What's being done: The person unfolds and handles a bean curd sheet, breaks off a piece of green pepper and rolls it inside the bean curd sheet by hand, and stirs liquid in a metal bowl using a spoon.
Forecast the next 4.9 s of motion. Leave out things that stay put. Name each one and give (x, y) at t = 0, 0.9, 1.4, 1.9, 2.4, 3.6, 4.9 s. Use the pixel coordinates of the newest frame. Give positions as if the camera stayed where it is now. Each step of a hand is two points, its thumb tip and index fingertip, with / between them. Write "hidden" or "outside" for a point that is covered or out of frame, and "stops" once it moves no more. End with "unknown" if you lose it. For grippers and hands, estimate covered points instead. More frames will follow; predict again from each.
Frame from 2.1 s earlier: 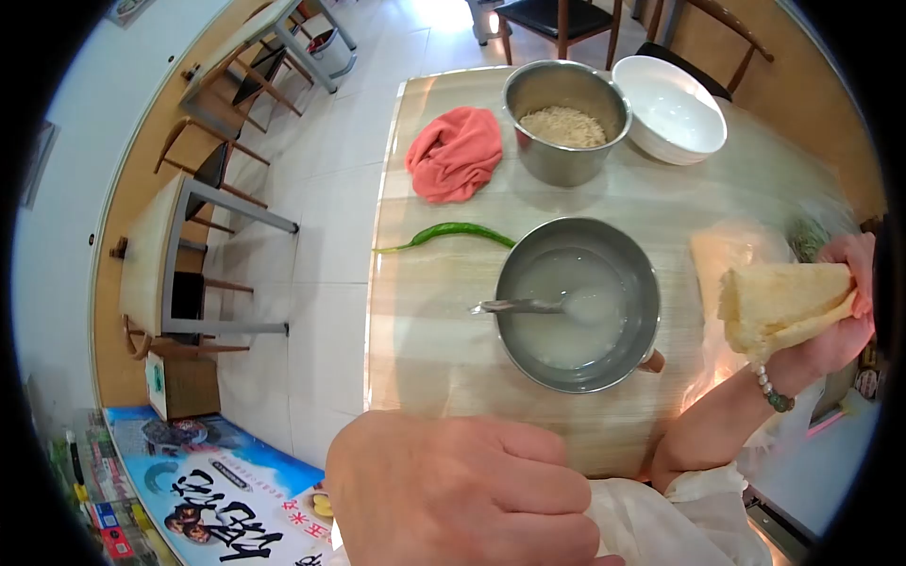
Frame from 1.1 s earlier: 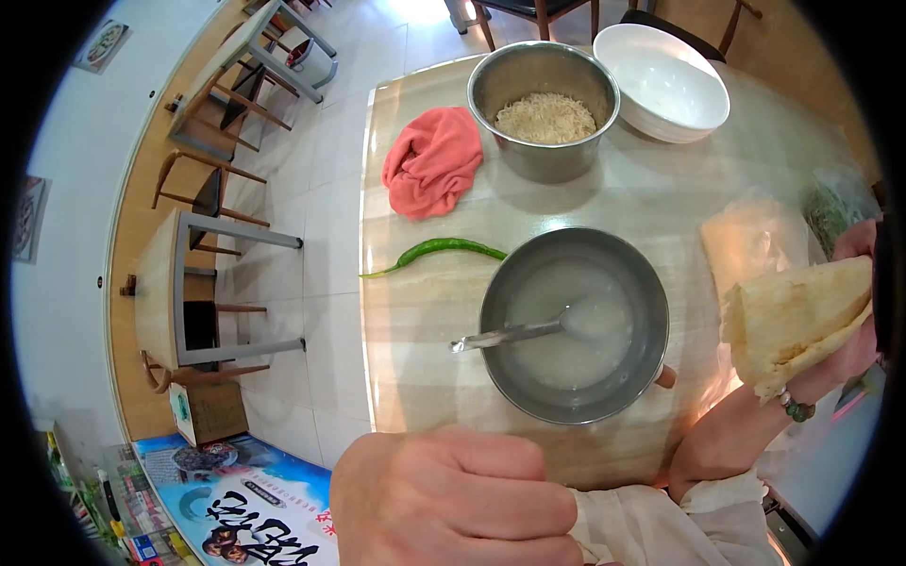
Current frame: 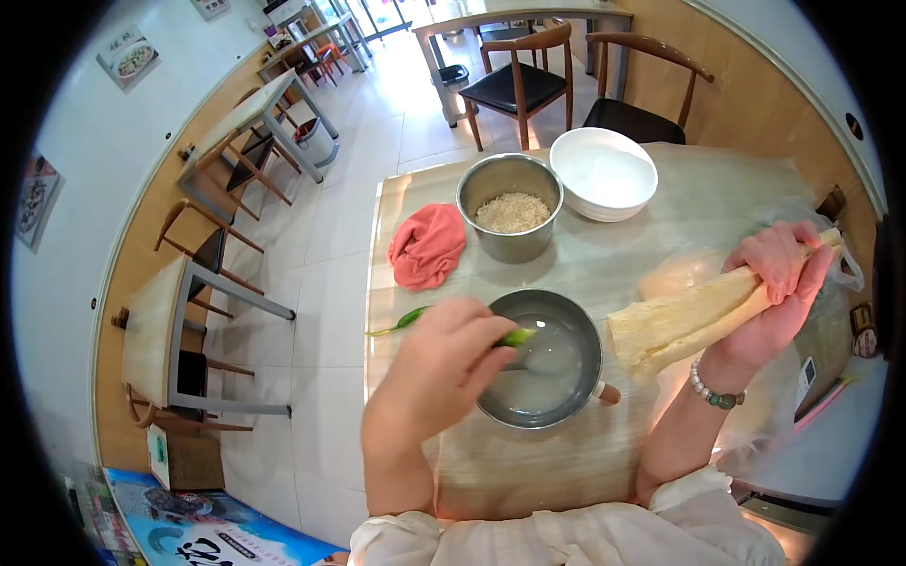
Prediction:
rolled bean curd sheet: (708, 310) (706, 319) (690, 324) (644, 324) (612, 355) (585, 406) (543, 436)
short bitten green pepper: (510, 338) (479, 345) (487, 342) (494, 342) (500, 351) (512, 361) (557, 361)
left hand: (508, 358)/(510, 336) (479, 359)/(488, 331) (485, 356)/(493, 326) (493, 358)/(495, 337) (496, 369)/(497, 351) (507, 379)/(514, 352) (533, 371)/(546, 356)
right hand: (824, 252)/(814, 253) (825, 256)/(813, 258) (819, 249)/(805, 253) (778, 230)/(769, 241) (729, 286)/(693, 258) (622, 359)/(627, 305) (595, 354)/(539, 348)

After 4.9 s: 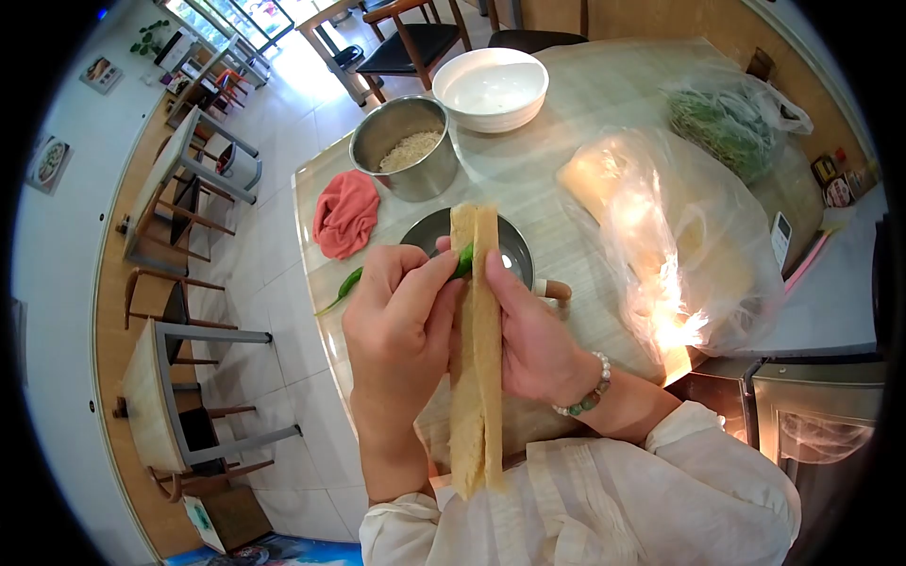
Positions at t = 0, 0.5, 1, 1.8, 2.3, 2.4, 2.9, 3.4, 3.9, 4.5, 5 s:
rolled bean curd sheet: (477, 347) (485, 352) (497, 353) (501, 362) (509, 368) (510, 369) (520, 377) (541, 380) (521, 372) (497, 367) (502, 374)
short bitten green pepper: (462, 262) (463, 270) (473, 274) (471, 267) (462, 276) (459, 276) (448, 280) (422, 262) (372, 314) (410, 357) (410, 357)
left hand: (443, 281)/(444, 258) (452, 290)/(449, 272) (459, 293)/(464, 272) (456, 275)/(455, 274) (447, 280)/(447, 272) (443, 281)/(445, 273) (438, 280)/(440, 269) (418, 267)/(420, 257) (373, 321)/(366, 315) (382, 309)/(377, 300) (451, 266)/(449, 263)
right hand: (500, 241)/(441, 256) (491, 257)/(460, 257) (486, 267)/(465, 270) (485, 269)/(461, 272) (480, 277)/(461, 284) (479, 279)/(459, 285) (477, 284)/(457, 288) (476, 294)/(453, 298) (480, 272)/(453, 283) (495, 257)/(455, 252) (475, 319)/(455, 272)

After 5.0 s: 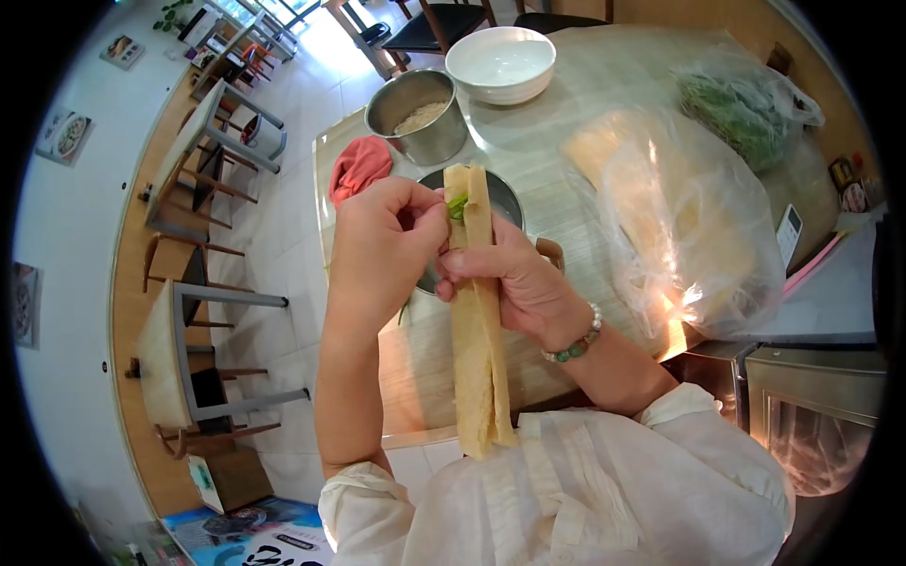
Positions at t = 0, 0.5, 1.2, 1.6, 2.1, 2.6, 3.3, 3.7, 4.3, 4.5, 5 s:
rolled bean curd sheet: (477, 311) (479, 304) (471, 307) (475, 303) (503, 219) (595, 354) (476, 164) (460, 193) (482, 181) (468, 181) (456, 198)
left hand: (438, 210)/(437, 209) (458, 197)/(457, 206) (484, 190)/(476, 195) (474, 185)/(486, 174) (478, 304)/(448, 243) (479, 251)/(471, 180) (442, 245)/(433, 175) (451, 243)/(441, 191) (464, 231)/(457, 187) (465, 235)/(452, 196) (417, 241)/(445, 210)
right hand: (452, 254)/(441, 214) (501, 255)/(453, 204) (501, 258)/(446, 206) (508, 182)/(462, 192) (557, 143)/(519, 136) (651, 387)/(561, 304) (561, 529)/(502, 540) (464, 537)/(434, 528) (598, 529)/(473, 487) (558, 524)/(469, 495) (569, 524)/(500, 504)

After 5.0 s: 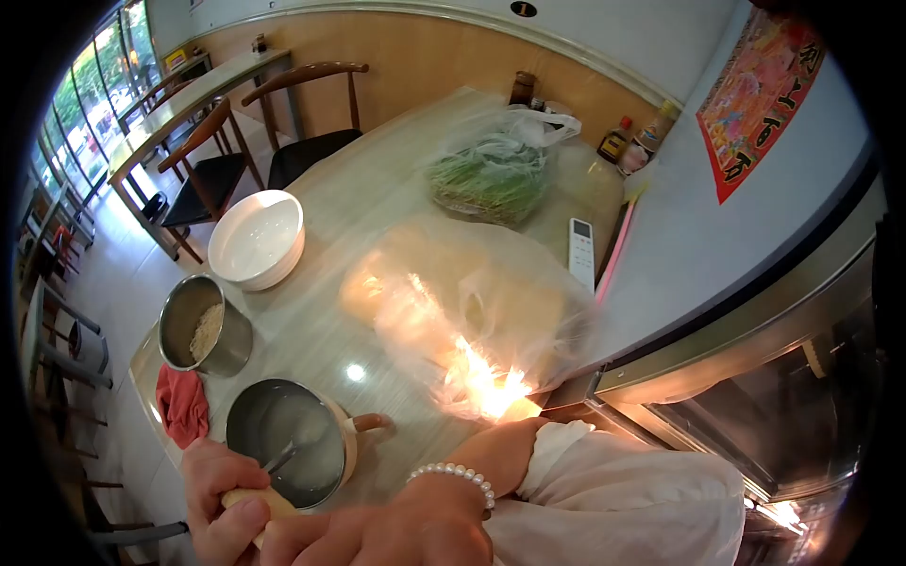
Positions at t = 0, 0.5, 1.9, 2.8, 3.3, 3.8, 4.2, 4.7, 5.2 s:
rolled bean curd sheet: (266, 507) hidden (283, 395) (283, 376) (300, 392) (305, 393) (319, 371) (359, 319) (344, 326)
left hand: (261, 517)/(263, 492) (240, 493)/(248, 465) (274, 458)/(240, 406) (259, 473)/(254, 453) unknown
right hand: outside outside (265, 457)/(222, 385) (305, 285)/(260, 302) (317, 283)/(268, 302) (336, 276)/(277, 294) (364, 249)/(302, 264) (412, 194)/(357, 195) (373, 199)/(326, 217)

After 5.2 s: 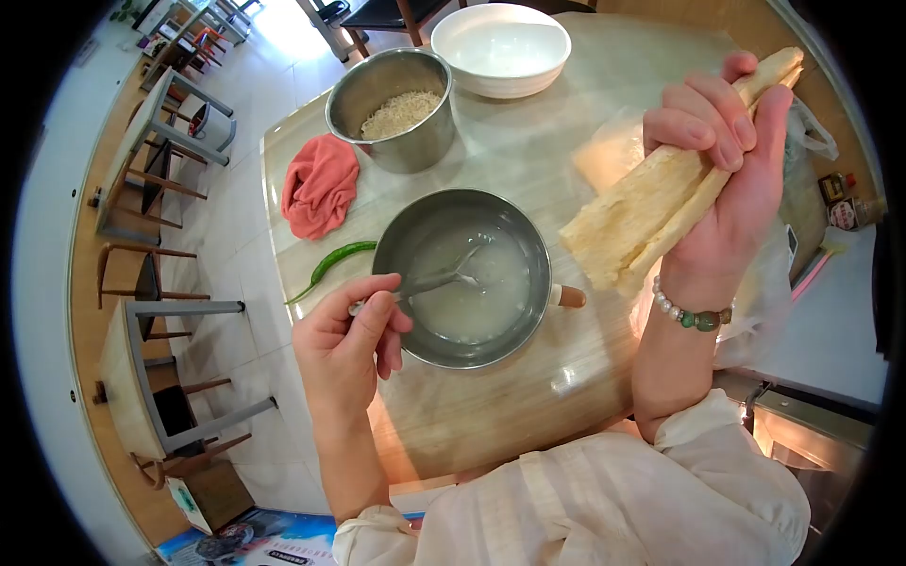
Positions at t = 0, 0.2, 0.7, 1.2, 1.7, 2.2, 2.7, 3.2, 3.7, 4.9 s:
rolled bean curd sheet: (672, 187) (666, 185) (658, 142) (708, 169) (720, 179) (717, 160) (724, 158) (723, 162) (730, 177) (736, 152)
metal spoon: (425, 283) (409, 300) (420, 300) (487, 339) (457, 332) (381, 253) (413, 301) (404, 330) hidden (426, 308)
left hand: (383, 293)/(390, 278) (361, 309)/(377, 298) (306, 298)/(330, 300) (165, 309)/(216, 290) (197, 311)/(254, 295) (340, 309)/(346, 295) (319, 281)/(345, 294) (192, 303)/(234, 302) (137, 348)/(208, 316) (302, 292)/(337, 299)
right hand: (777, 93)/(750, 71) (767, 85)/(740, 69) (726, 43)/(742, 72) (730, 54)/(741, 74) (738, 55)/(749, 78) (736, 47)/(748, 73) (748, 46)/(760, 79) (750, 34)/(767, 73) (749, 17)/(759, 48) (760, 40)/(769, 79)

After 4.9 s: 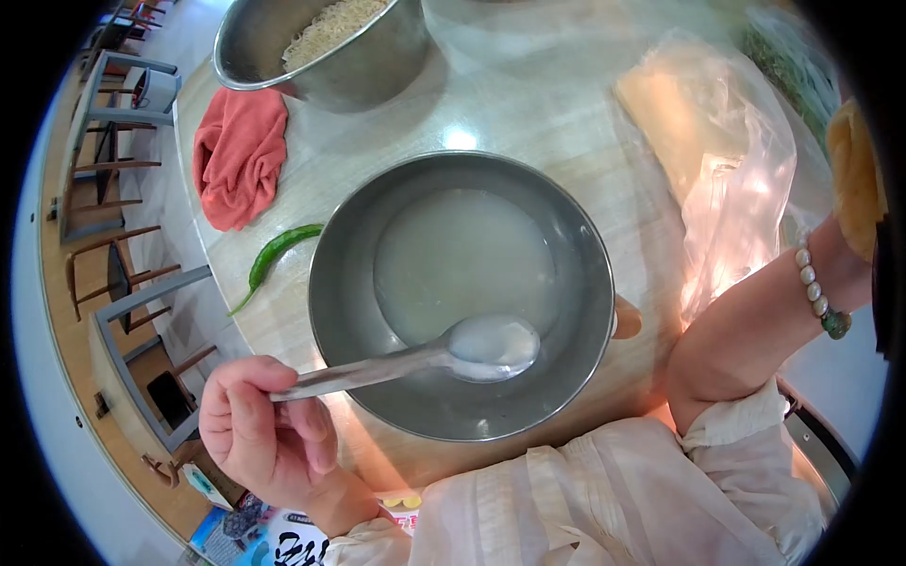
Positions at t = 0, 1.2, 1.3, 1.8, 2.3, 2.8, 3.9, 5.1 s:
rolled bean curd sheet: (855, 177) (851, 179) (852, 180) (857, 185) (843, 224) (745, 407) (769, 430) (817, 342)
metal spoon: (411, 362) (352, 341) (351, 344) (388, 351) (395, 361) (395, 361) (395, 361) hidden
left hand: (220, 385)/(273, 376) (184, 483)/(212, 426) (209, 459)/(244, 414) (260, 404)/(304, 377) (295, 486)/(277, 420) outside outside (517, 422)/(469, 355)

